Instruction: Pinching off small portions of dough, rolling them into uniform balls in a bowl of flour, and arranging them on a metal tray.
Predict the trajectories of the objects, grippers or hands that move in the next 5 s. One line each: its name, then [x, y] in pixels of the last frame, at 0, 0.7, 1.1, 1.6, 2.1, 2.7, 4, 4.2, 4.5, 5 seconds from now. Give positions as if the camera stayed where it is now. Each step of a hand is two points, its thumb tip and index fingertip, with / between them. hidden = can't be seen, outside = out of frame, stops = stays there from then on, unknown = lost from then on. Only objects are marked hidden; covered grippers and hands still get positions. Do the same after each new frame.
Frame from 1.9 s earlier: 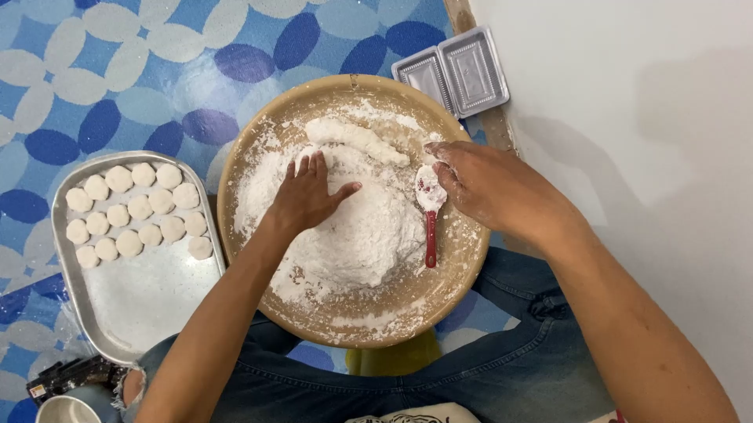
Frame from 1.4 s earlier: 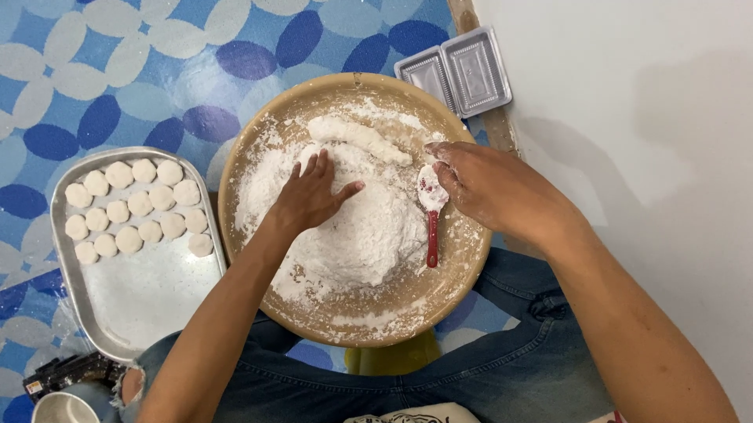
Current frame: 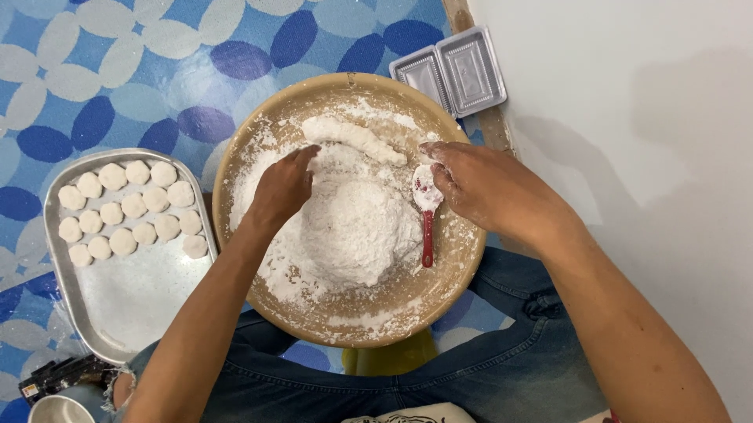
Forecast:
small white dough ball: hidden hidden [361, 167] [317, 199] [308, 196] [311, 195] [313, 195] [298, 185] [299, 168] [299, 180]
left hand: [307, 176]/[316, 151] [316, 174]/[320, 161] [350, 180]/[359, 152] [315, 196]/[308, 155] [310, 202]/[292, 154] [330, 216]/[309, 173] [313, 201]/[310, 169] [295, 185]/[294, 160] [286, 176]/[294, 141] [385, 172]/[383, 135]
right hand: [441, 168]/[445, 172] [438, 169]/[441, 166] [361, 178]/[366, 133] [306, 239]/[305, 158] [306, 224]/[303, 185] [316, 199]/[319, 179] [317, 182]/[330, 171] [368, 153]/[374, 138] [409, 164]/[417, 143] [397, 158]/[399, 148]

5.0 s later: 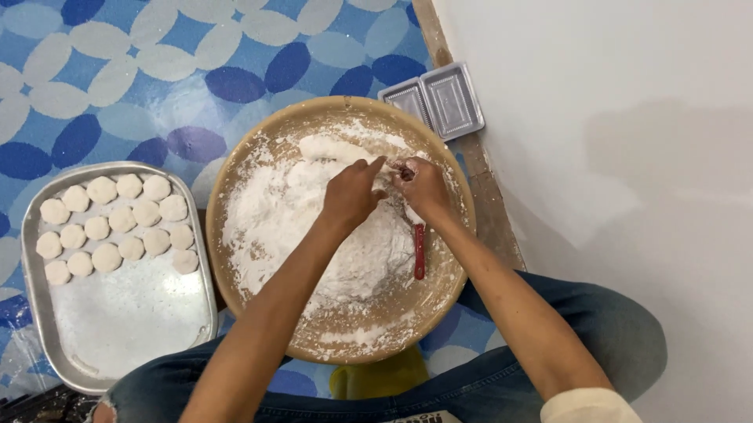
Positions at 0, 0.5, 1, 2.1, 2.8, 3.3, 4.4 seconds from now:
small white dough ball: [325, 190] [327, 200] [328, 211] [309, 261] [354, 252] [321, 262] hidden
left hand: [383, 194]/[381, 161] [393, 185]/[389, 158] [298, 146]/[358, 153] [300, 218]/[307, 178] [287, 249]/[362, 205] [240, 217]/[333, 180] [214, 240]/[291, 177]
right hand: [393, 182]/[394, 173] [430, 145]/[434, 136] [335, 225]/[333, 157] [301, 232]/[281, 187] [362, 212]/[318, 136] [314, 244]/[273, 206] [258, 348]/[254, 233]

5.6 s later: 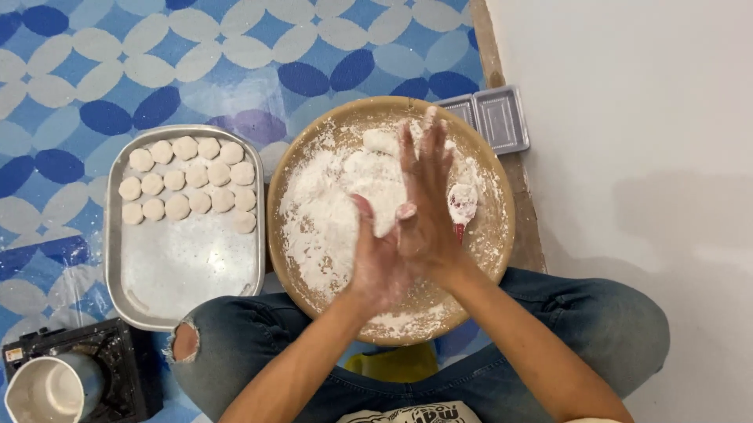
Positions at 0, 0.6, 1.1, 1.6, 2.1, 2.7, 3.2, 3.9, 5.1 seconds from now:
small white dough ball: hidden hidden [380, 235] [370, 248] [378, 251] [411, 219] hidden hidden hidden
left hand: [354, 199]/[423, 204] [317, 187]/[406, 171] [333, 185]/[417, 181] [312, 191]/[396, 165] [318, 195]/[397, 160] [334, 190]/[421, 166] [350, 201]/[428, 197] [351, 196]/[428, 206] [371, 266]/[367, 195]
right hand: [401, 211]/[408, 125] [359, 301]/[351, 222] [355, 272]/[354, 168] [373, 315]/[366, 184] [418, 259]/[393, 168] [443, 210]/[432, 129] [391, 237]/[381, 151] [383, 255]/[380, 154] [366, 286]/[362, 191]

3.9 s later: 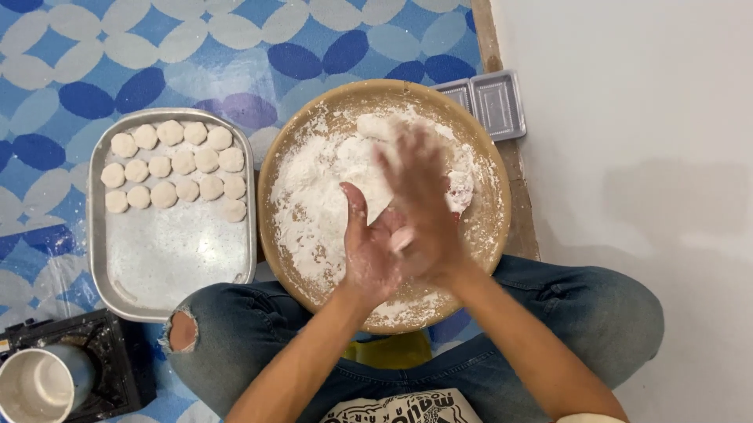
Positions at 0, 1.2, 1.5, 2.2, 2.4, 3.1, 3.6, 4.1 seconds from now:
small white dough ball: hidden hidden hidden [385, 214] [382, 207] [316, 168] hidden hidden
left hand: [342, 188]/[423, 198] [363, 260]/[359, 187] [354, 212]/[401, 193] [377, 213]/[374, 191] [369, 201]/[373, 186] [294, 155]/[318, 156] [342, 148]/[318, 134] [383, 181]/[374, 160]
right hand: [376, 250]/[372, 144] [359, 281]/[353, 183] [363, 228]/[364, 141] [409, 165]/[415, 124] [384, 230]/[376, 190] [464, 195]/[455, 148] [490, 180]/[483, 153] [486, 183]/[476, 163]

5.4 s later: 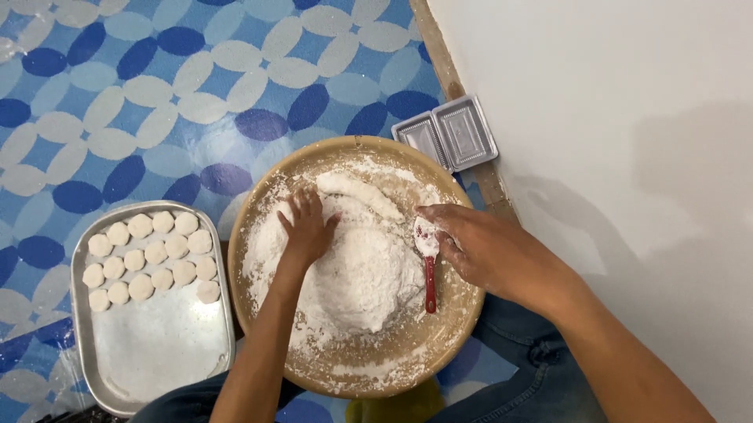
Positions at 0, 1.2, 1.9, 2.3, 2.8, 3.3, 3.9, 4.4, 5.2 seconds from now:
small white dough ball: hidden hidden [321, 245] [311, 261] [305, 267] [330, 231] hidden hidden hidden
left hand: [336, 212]/[312, 187] [355, 208]/[342, 202] [326, 261]/[323, 226] [321, 280]/[319, 219] [299, 291]/[311, 214] [280, 262]/[297, 201] [241, 207]/[252, 191] [235, 202]/[246, 188] [256, 237]/[255, 204]
right hand: [450, 242]/[424, 213] [433, 227]/[424, 210] [314, 290]/[301, 215] [315, 284]/[296, 253] [315, 283]/[299, 256] [336, 250]/[328, 216] [431, 190]/[435, 179] [397, 170]/[399, 162] [400, 187]/[399, 162]

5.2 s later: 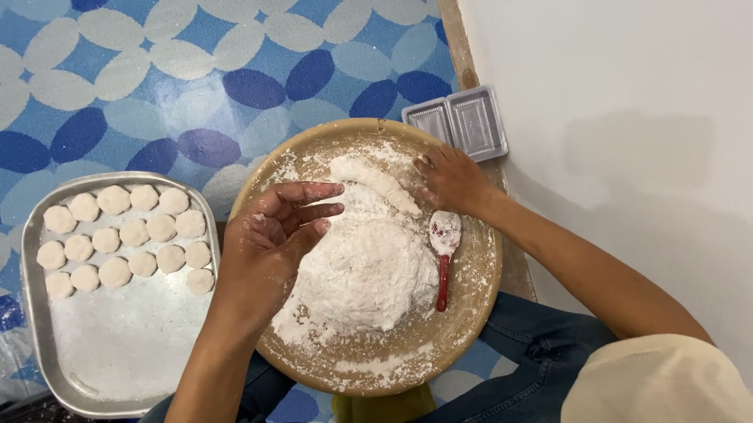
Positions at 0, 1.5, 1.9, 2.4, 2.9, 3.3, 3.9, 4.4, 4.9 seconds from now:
small white dough ball: hidden [395, 157] [393, 222] [304, 250] hidden hidden hidden hidden hidden
left hand: [323, 230]/[326, 194] [334, 212]/[333, 186] [417, 246]/[397, 194] [341, 258]/[322, 219] [322, 305]/[314, 282] [314, 308]/[313, 285] [315, 315]/[319, 293] [320, 311]/[319, 294] [325, 309]/[322, 310]
right hand: [419, 182]/[420, 157] [405, 160]/[397, 139] [412, 226]/[419, 160] [451, 240]/[443, 211] [489, 214]/[487, 197] [495, 221]/[496, 205] [494, 221]/[492, 202] [488, 224]/[486, 205] [477, 228]/[475, 206]

